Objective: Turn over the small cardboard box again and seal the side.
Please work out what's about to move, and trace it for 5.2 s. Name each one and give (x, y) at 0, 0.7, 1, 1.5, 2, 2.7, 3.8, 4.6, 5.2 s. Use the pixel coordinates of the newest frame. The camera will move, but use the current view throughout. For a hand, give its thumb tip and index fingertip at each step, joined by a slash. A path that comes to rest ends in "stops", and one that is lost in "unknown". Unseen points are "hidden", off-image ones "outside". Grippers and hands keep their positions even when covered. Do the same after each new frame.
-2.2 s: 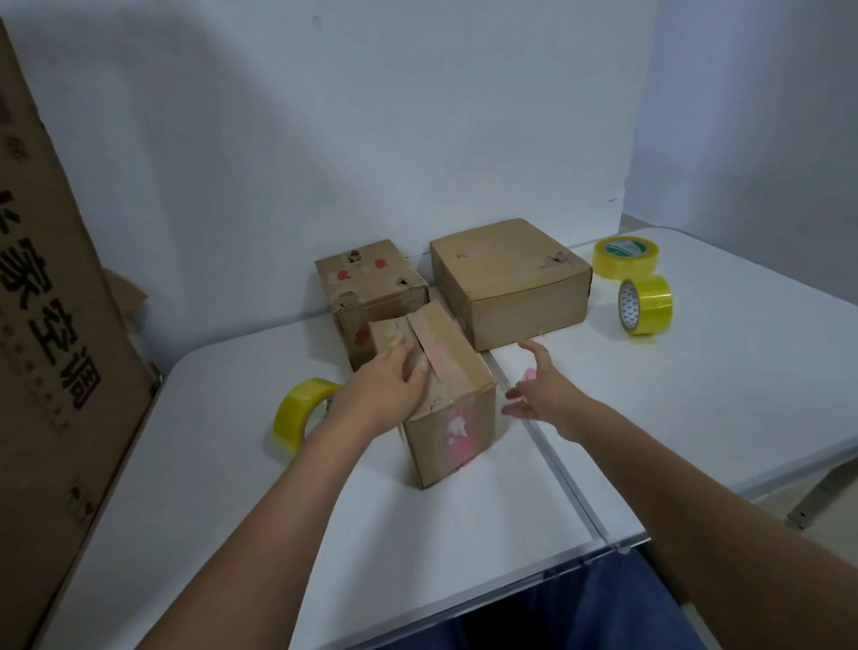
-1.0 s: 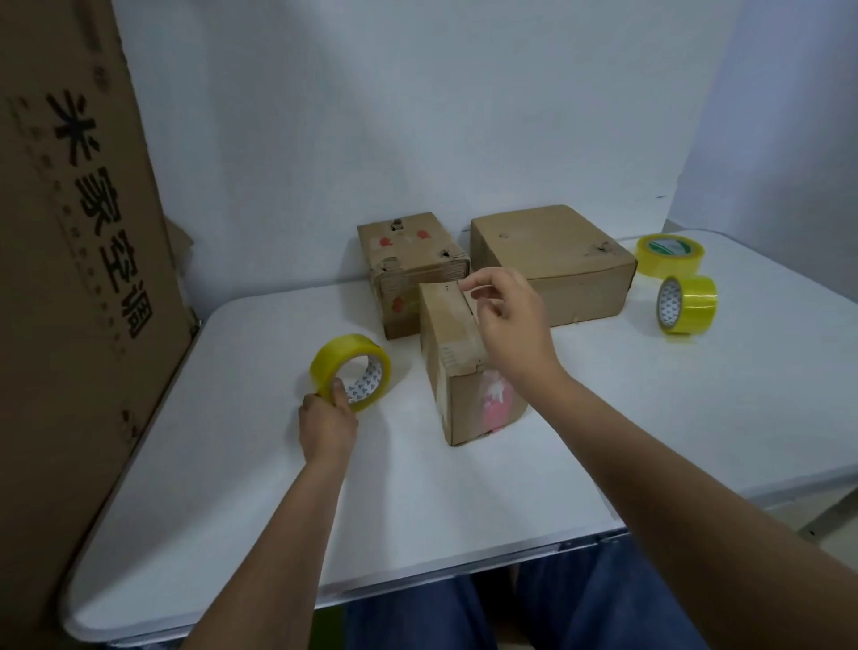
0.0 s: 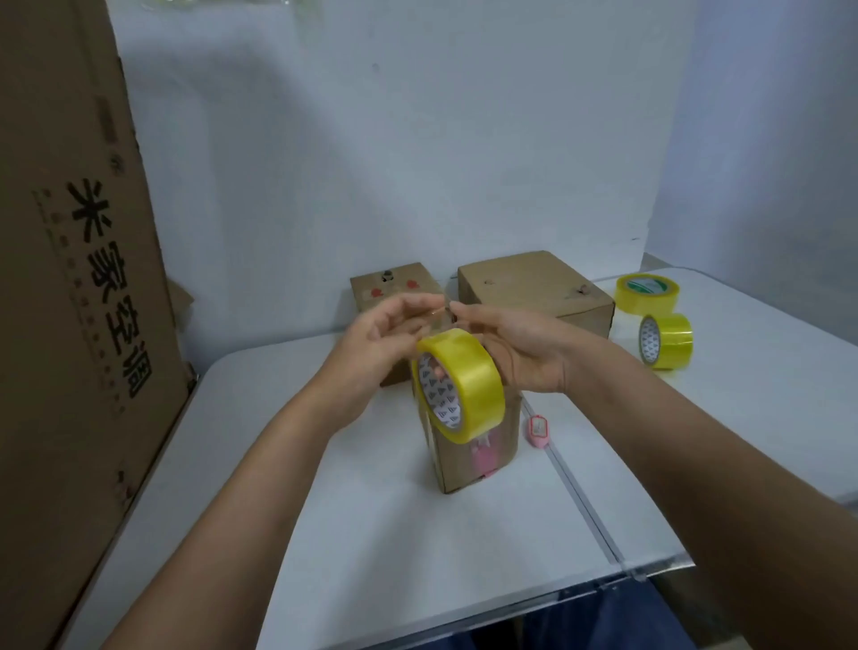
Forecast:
small cardboard box with pink tape: (469, 449) (469, 449) (469, 449) (467, 408) (461, 447) (458, 451) stops
yellow tape roll: (457, 386) (464, 358) (471, 337) (506, 343) (498, 364) (495, 364) (490, 388) (478, 392) (474, 391)
left hand: (433, 347)/(442, 311) (437, 276)/(426, 254) (443, 257)/(441, 246) (432, 330)/(430, 322) (429, 367)/(406, 393) (453, 316)/(453, 327) (367, 337)/(359, 352) (373, 360)/(361, 369) (407, 417)/(418, 425)
right hand: (446, 309)/(428, 339) (453, 305)/(448, 302) (468, 284)/(469, 286) (502, 283)/(497, 291) (475, 301)/(470, 312) (467, 303)/(464, 313) (441, 325)/(454, 333) (430, 340)/(443, 343) (431, 342)/(441, 348)

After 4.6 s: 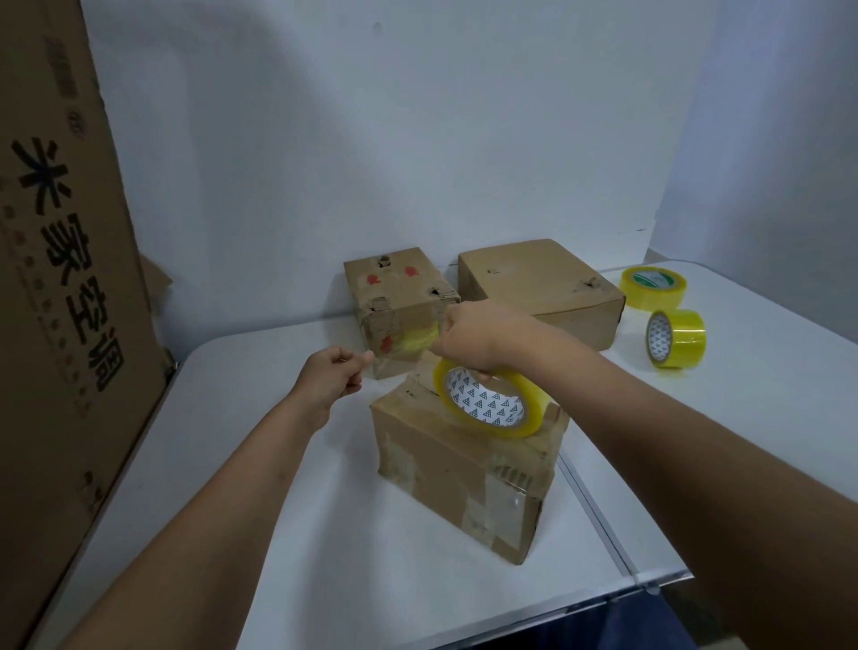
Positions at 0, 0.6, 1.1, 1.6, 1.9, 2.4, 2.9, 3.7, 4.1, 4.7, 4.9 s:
small cardboard box with pink tape: (464, 462) (465, 465) (468, 466) (471, 465) (472, 469) (473, 426) (451, 411) (450, 391) stops
yellow tape roll: (488, 395) (486, 397) (490, 396) (489, 398) (482, 385) (472, 341) (444, 331) (491, 453) (483, 462) (486, 466) (484, 480)
left hand: (371, 355)/(359, 365) (407, 418)/(418, 425) (394, 391)/(399, 405) (429, 409)/(431, 405) (419, 396)/(418, 396) (423, 357)/(403, 321) (456, 426)/(418, 359) (438, 404)/(418, 342) (446, 415)/(410, 338) (455, 409)/(413, 339) (454, 412)/(415, 340)
right hand: (439, 338)/(451, 342) (439, 341)/(450, 347) (442, 340)/(456, 355) (446, 342)/(454, 357) (425, 314)/(454, 313) (468, 339)/(458, 354) (439, 332)/(445, 360) (471, 382)/(473, 429) (461, 401)/(464, 441) (466, 414)/(474, 448) (469, 431)/(472, 463)

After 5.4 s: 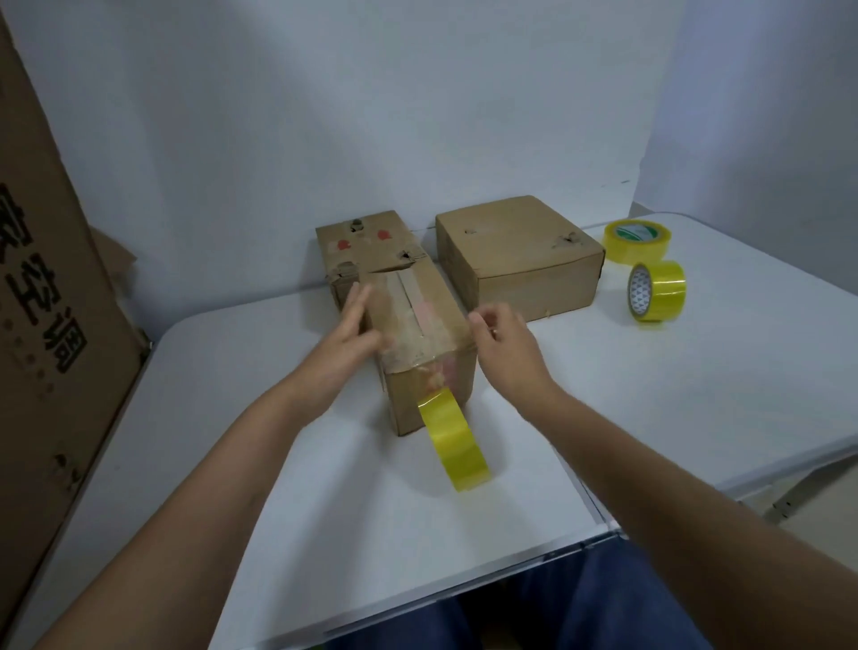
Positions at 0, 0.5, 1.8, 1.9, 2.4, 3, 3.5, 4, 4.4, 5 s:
small cardboard box with pink tape: (420, 346) (417, 353) (426, 359) (424, 359) (424, 355) (414, 359) (415, 366) (429, 374) (428, 368) (429, 362)
yellow tape roll: (454, 440) (454, 440) (454, 440) (454, 440) (454, 440) (477, 450) (466, 286) (411, 254) (403, 252) (414, 260)
left hand: (395, 337)/(380, 285) (378, 307)/(362, 295) (411, 302)/(410, 284) (415, 307)/(412, 286) (433, 328)/(438, 305) (445, 360)/(436, 317) (403, 259)/(415, 286) (344, 240)/(363, 262) (437, 355)/(381, 269) (430, 343)/(392, 273)
right hand: (474, 316)/(473, 319) (437, 312)/(431, 294) (428, 311)/(431, 284) (428, 312)/(431, 287) (454, 300)/(444, 281) (444, 374)/(449, 434) (442, 216)/(426, 266) (395, 206)/(386, 235) (389, 200)/(386, 236) (400, 204)/(388, 245)

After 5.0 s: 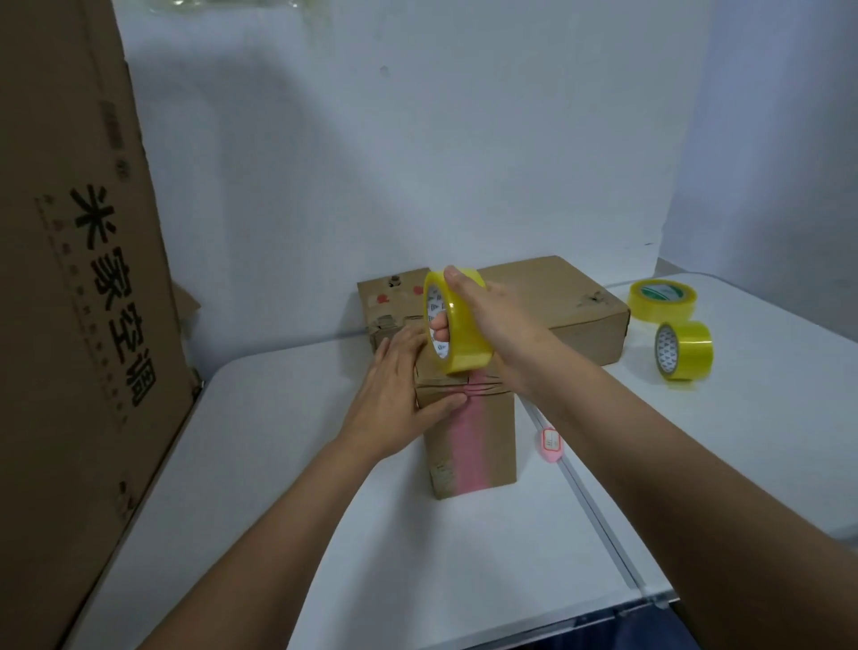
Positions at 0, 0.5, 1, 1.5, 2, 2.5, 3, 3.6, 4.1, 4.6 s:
small cardboard box with pink tape: (463, 409) (451, 388) (458, 385) (460, 385) (459, 385) (448, 387) (442, 385) (446, 392) (469, 441) (476, 437)
yellow tape roll: (457, 320) (485, 397) (488, 425) (482, 442) (498, 443) (494, 439) (490, 436) (491, 403) (443, 358) (453, 344)
left hand: (464, 391)/(431, 326) (455, 380)/(425, 324) (460, 378)/(425, 323) (463, 379)/(423, 323) (430, 393)/(424, 321) (463, 338)/(459, 317) (463, 348)/(460, 314) (438, 348)/(436, 308) (394, 362)/(415, 353) (496, 470)/(454, 378)
right hand: (443, 270)/(431, 303) (473, 333)/(456, 378) (482, 366)/(457, 407) (478, 389)/(464, 420) (477, 395)/(468, 424) (469, 362)/(469, 404) (461, 355)/(463, 399) (479, 337)/(476, 383) (465, 347)/(454, 362) (471, 318)/(454, 351)

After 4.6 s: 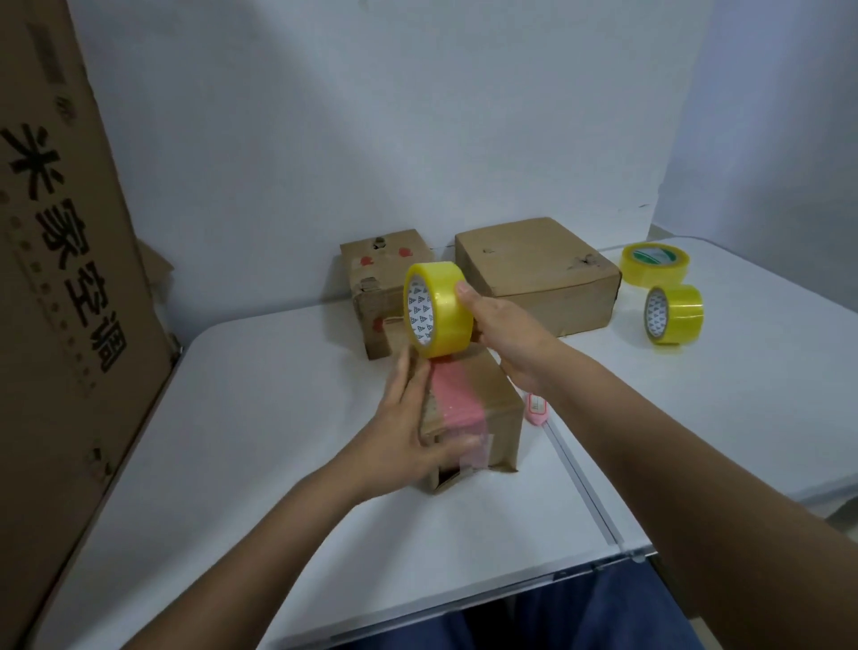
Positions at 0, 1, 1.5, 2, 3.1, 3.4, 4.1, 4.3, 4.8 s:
small cardboard box with pink tape: (459, 402) (447, 385) (442, 349) (443, 352) (445, 356) (443, 352) (443, 356) (438, 356) (442, 378)
yellow tape roll: (437, 308) (450, 336) (473, 408) (474, 419) (487, 439) (486, 433) (484, 436) (495, 403) (434, 271)
left hand: (478, 435)/(438, 342) (449, 380)/(415, 320) (450, 374)/(413, 310) (457, 376)/(414, 312) (435, 314)/(433, 294) (446, 346)/(449, 319) (438, 386)/(444, 335) (431, 360)/(437, 320) (395, 284)/(405, 290)
right hand: (455, 279)/(437, 314) (436, 283)/(436, 331) (464, 341)/(459, 382) (468, 357)/(464, 388) (461, 354)/(478, 397) (462, 349)/(471, 383) (467, 350)/(480, 387) (474, 337)/(486, 372) (440, 251)/(431, 259)

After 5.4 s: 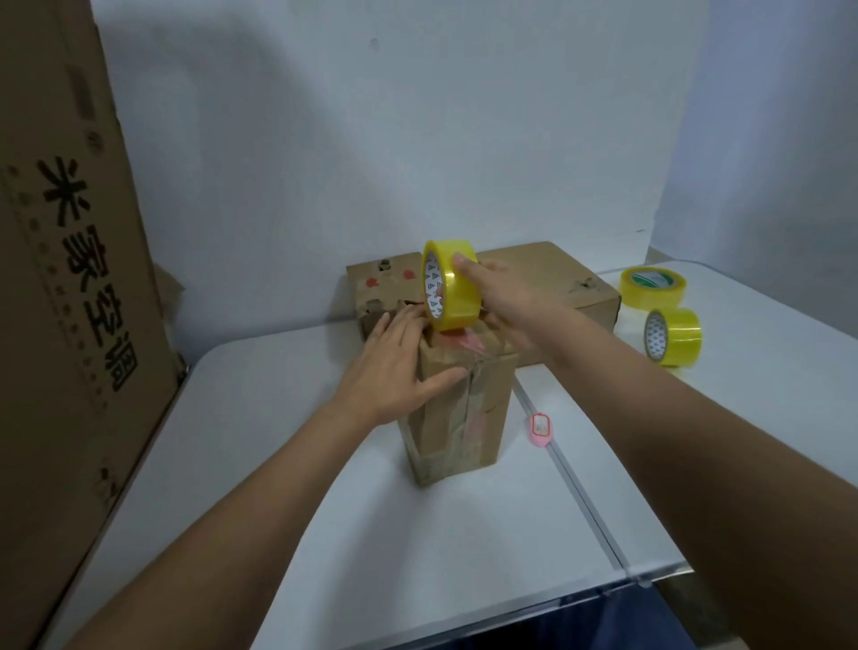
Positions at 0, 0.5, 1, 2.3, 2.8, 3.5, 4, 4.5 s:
small cardboard box with pink tape: (456, 395) (450, 390) (447, 388) (456, 375) (458, 378) (437, 378) (434, 379) (439, 372)
yellow tape roll: (450, 284) (481, 324) (497, 353) (491, 430) (486, 441) (486, 436) stops
left hand: (463, 365)/(436, 311) (454, 362)/(431, 320) (455, 357)/(429, 313) (462, 356)/(434, 312) (461, 391)/(431, 314) (430, 309)/(430, 295) (460, 325)/(456, 329) (470, 332)/(461, 325)
right hand: (451, 256)/(451, 278) (465, 261)/(459, 304) (481, 289)/(473, 324) (475, 368)/(467, 395) (469, 389)/(465, 411) (470, 373)/(468, 413) (466, 369)/(461, 404) (476, 391)/(467, 411)

